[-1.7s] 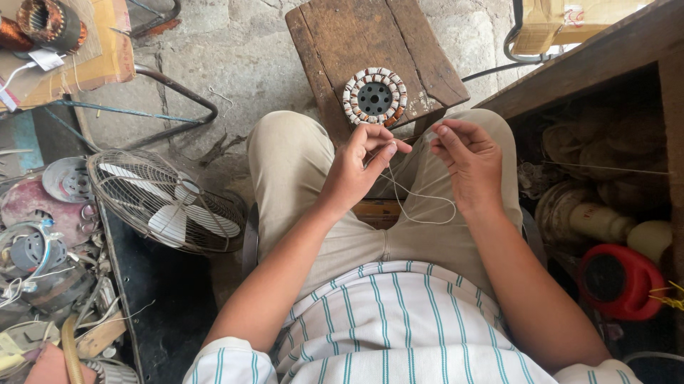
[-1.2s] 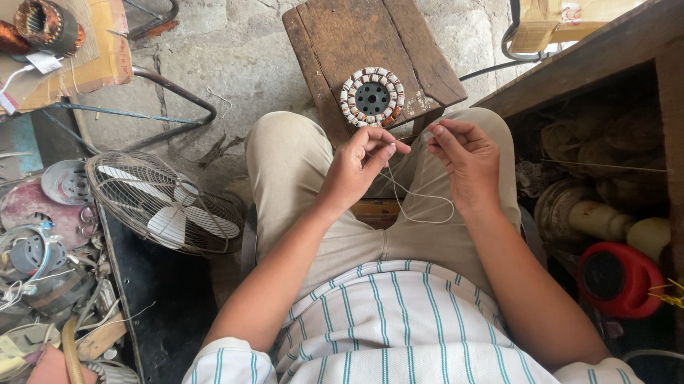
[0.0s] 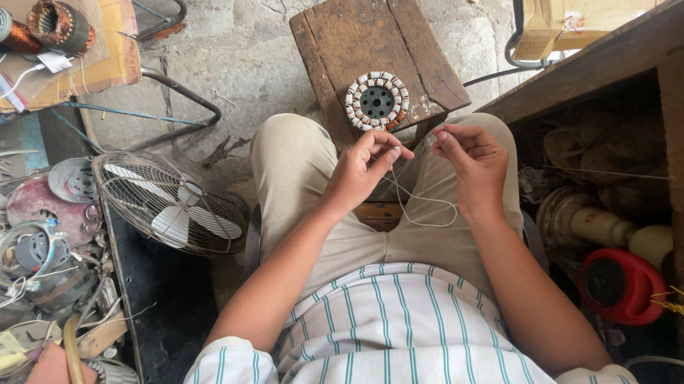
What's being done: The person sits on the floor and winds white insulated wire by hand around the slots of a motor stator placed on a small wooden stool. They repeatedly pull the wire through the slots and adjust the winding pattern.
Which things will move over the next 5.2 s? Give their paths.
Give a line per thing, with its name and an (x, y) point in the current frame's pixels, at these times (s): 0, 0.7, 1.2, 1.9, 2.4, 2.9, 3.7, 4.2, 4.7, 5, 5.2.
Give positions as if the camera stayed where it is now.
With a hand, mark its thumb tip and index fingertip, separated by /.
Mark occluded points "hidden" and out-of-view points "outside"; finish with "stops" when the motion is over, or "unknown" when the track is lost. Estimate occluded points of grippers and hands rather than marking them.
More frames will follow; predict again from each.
white string: (422, 225) (422, 225) (422, 224) (422, 224) (422, 224) (422, 226) (411, 192) (413, 197) stops
thin wire needle: hidden hidden hidden hidden hidden (415, 150) (410, 167) (416, 166) stops
left hand: (396, 151)/(397, 147) (395, 150)/(395, 146) (396, 151)/(395, 147) (397, 152)/(396, 147) (396, 151)/(393, 148) (398, 155)/(400, 153) (389, 160)/(391, 158) (390, 164)/(391, 155) stops
right hand: (443, 137)/(446, 129) (442, 139)/(448, 129) (444, 138)/(450, 130) (442, 139)/(447, 131) (437, 145)/(444, 135) (424, 156)/(424, 143) (415, 170)/(431, 169) stops

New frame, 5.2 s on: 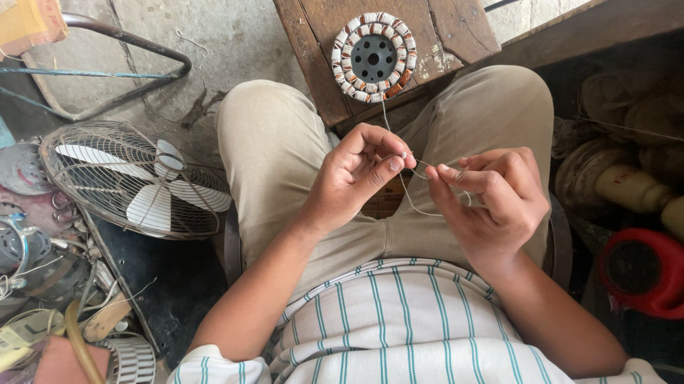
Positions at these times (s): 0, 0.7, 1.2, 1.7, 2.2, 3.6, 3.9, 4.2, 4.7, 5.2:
thin wire needle: (426, 163) (425, 162) (424, 160) (423, 157) (421, 158) (411, 165) (399, 163) (394, 160) (385, 162) hidden
left hand: (398, 162)/(399, 152) (398, 162)/(399, 152) (399, 161)/(400, 151) (397, 161)/(402, 151) (401, 165)/(396, 144) (402, 163)/(401, 155) (409, 171)/(402, 160) (405, 164)/(400, 156) (406, 165)/(394, 156) (406, 171)/(398, 163)
right hand: (428, 167)/(450, 175) (428, 167)/(449, 173) (429, 166)/(447, 171) (431, 166)/(442, 154) (426, 167)/(438, 158) (418, 165)/(427, 168) (419, 167)/(427, 167) (417, 168)/(426, 157) stops

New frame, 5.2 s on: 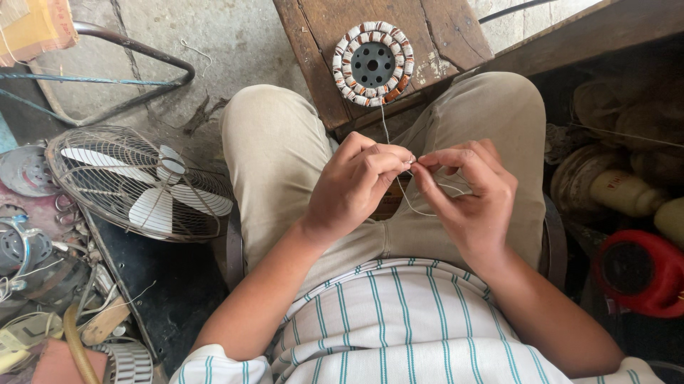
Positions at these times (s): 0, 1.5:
right hand: (415, 168)/(424, 157) (439, 133)/(437, 135)

